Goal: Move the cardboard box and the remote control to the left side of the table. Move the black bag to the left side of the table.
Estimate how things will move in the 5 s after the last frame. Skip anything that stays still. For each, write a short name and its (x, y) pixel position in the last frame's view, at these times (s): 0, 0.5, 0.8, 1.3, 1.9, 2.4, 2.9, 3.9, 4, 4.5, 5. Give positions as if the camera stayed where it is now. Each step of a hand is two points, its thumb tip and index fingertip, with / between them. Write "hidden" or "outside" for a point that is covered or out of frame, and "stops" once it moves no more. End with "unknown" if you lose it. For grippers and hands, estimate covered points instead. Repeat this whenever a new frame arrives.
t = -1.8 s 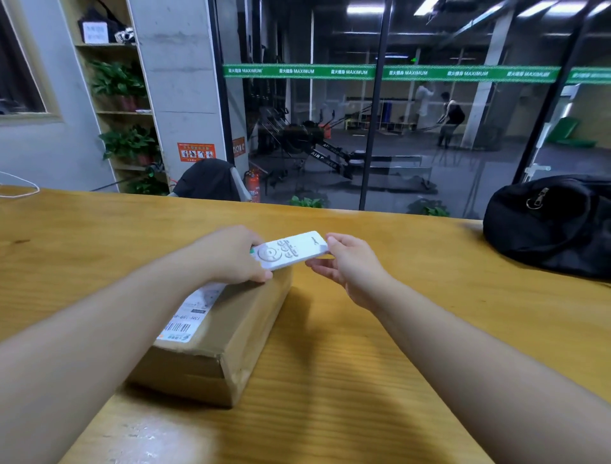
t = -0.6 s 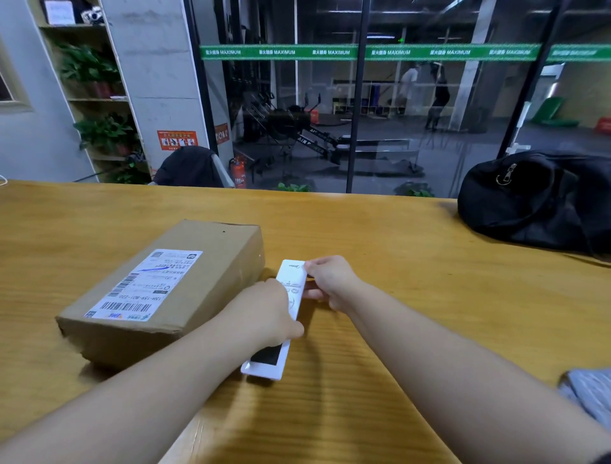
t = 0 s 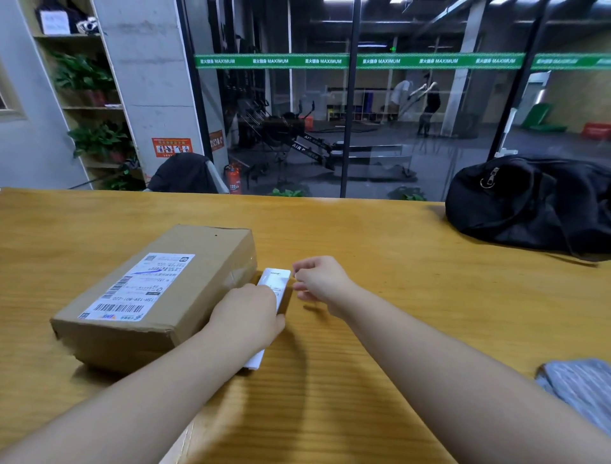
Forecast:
white remote control: (263, 314) (269, 291) stops
black duffel bag: (537, 206) (537, 206) (537, 206) (537, 206) (548, 207) (546, 210) (507, 218) (448, 248) (447, 249) (439, 242) (418, 226)
left hand: (282, 309)/(262, 308) (390, 257)/(369, 216) (439, 247)/(419, 221) (424, 241)/(423, 232) (420, 244)/(420, 235) (426, 237)/(426, 228) (450, 215)/(448, 198) (422, 205)/(405, 195) (413, 212)/(405, 213) (385, 204)/(375, 212) (368, 154)/(361, 169)
right hand: (300, 275)/(291, 270) (414, 229)/(416, 211) (484, 217)/(504, 200) (509, 209)/(508, 195) (520, 199)/(525, 197) (533, 201)/(526, 188) (490, 198)/(476, 190) (510, 201)/(510, 170) (513, 206)/(509, 176) (512, 180)/(508, 181) (497, 149)/(490, 149)

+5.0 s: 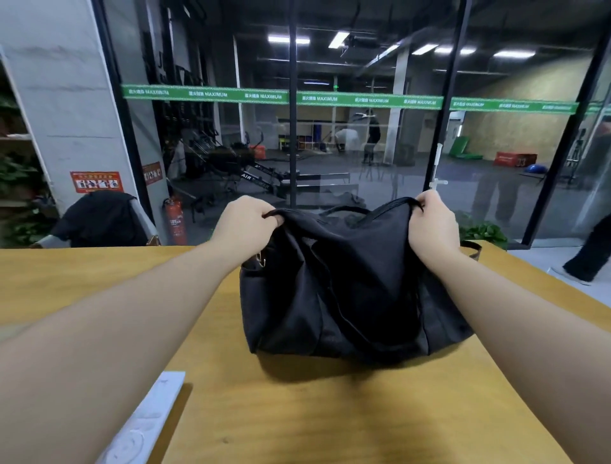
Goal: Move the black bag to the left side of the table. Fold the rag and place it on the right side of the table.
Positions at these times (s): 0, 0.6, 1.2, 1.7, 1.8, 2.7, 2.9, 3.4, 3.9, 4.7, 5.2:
black duffel bag: (351, 285) (248, 261) (170, 276) (172, 280) (176, 280) (169, 273) (170, 260) stops
cardboard box with shipping label: (73, 439) (73, 439) (73, 439) (73, 439) (73, 439) (73, 439) (73, 439) (58, 448) (8, 459) outside outside
left hand: (279, 213)/(273, 229) (153, 199)/(155, 214) (88, 217)/(88, 231) (88, 257)/(102, 249) (85, 270)/(103, 262) (73, 296)/(78, 285) (57, 337)/(32, 297) (47, 367)/(28, 329) (45, 359)/(41, 315) outside outside
right hand: (422, 203)/(415, 202) (291, 173)/(291, 172) (158, 185)/(153, 189) (149, 248)/(201, 234) (148, 255)/(206, 246) (126, 272)/(167, 258) (71, 337)/(133, 289) (41, 387)/(75, 369) (52, 411)/(103, 344) outside/(452, 451) outside

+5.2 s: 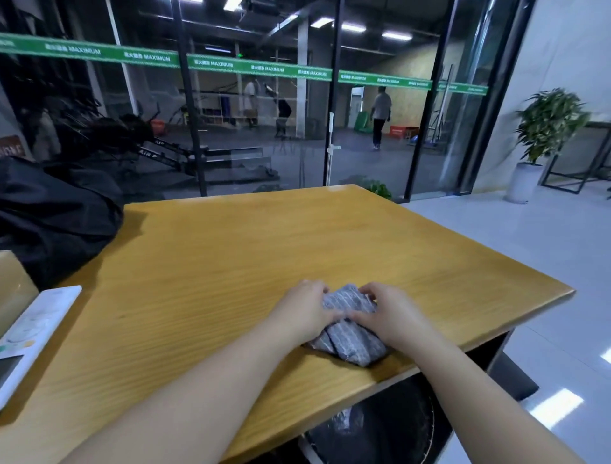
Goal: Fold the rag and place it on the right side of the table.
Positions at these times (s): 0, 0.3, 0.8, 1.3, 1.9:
gray striped rag: (347, 325) (338, 330) (348, 315) (409, 278) (459, 294)
left hand: (344, 310)/(326, 288) (338, 320)/(327, 311) (353, 291)/(346, 276) (395, 260)/(392, 254) (451, 271)/(451, 254)
right hand: (344, 310)/(361, 285) (348, 308)/(348, 281) (370, 287)/(368, 268) (446, 246)/(445, 238) (479, 259)/(480, 248)

